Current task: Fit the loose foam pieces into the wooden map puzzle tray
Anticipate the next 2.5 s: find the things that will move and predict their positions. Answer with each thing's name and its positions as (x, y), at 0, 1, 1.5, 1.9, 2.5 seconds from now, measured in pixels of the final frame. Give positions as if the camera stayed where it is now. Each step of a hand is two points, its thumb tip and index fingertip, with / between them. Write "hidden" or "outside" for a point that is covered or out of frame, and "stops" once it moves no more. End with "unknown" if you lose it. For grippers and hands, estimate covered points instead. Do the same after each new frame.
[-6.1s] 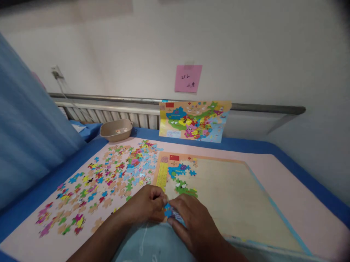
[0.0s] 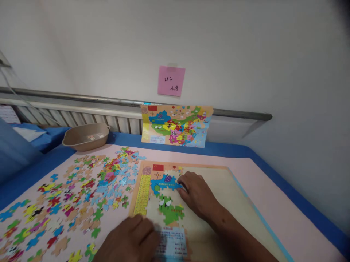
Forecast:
left hand: (156, 242)/(159, 241) (171, 198)/(171, 201) (173, 200)/(171, 202) (176, 199)/(172, 202) (161, 187)/(157, 196)

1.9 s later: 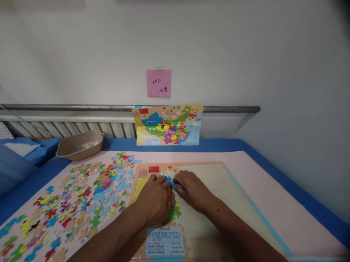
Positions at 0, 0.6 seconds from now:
left hand: (172, 199)/(168, 202) (156, 188)/(153, 197)

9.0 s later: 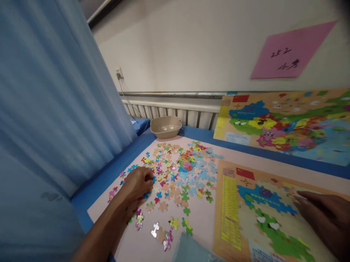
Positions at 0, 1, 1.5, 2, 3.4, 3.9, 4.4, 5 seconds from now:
blue foam puzzle piece with yellow tip: hidden (149, 177) (146, 187) (169, 196) (260, 235) (249, 239) (253, 242) (251, 247)
left hand: (148, 182)/(151, 181) (148, 178)/(148, 178) (145, 186)/(143, 185) (169, 198)/(166, 189) (262, 237)/(249, 227) (251, 236)/(239, 233) (265, 249)/(246, 230) (261, 250)/(251, 242)

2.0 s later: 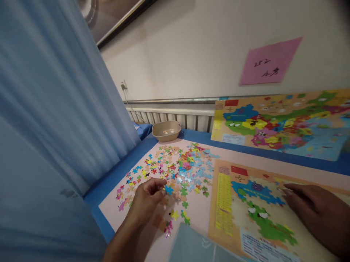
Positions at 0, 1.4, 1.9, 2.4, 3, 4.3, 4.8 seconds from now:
blue foam puzzle piece with yellow tip: (168, 190) (243, 217) (236, 224) (240, 226) (237, 230) (158, 202) (156, 205)
left hand: (168, 191)/(166, 185) (242, 216)/(234, 211) (236, 219)/(228, 219) (245, 227)/(233, 215) (243, 229)/(238, 225) (157, 201)/(160, 203) (150, 201)/(157, 202)
right hand: (284, 190)/(281, 189) (253, 227)/(241, 215) (242, 239)/(239, 227) (237, 237)/(244, 230) (239, 235)/(247, 238) unknown

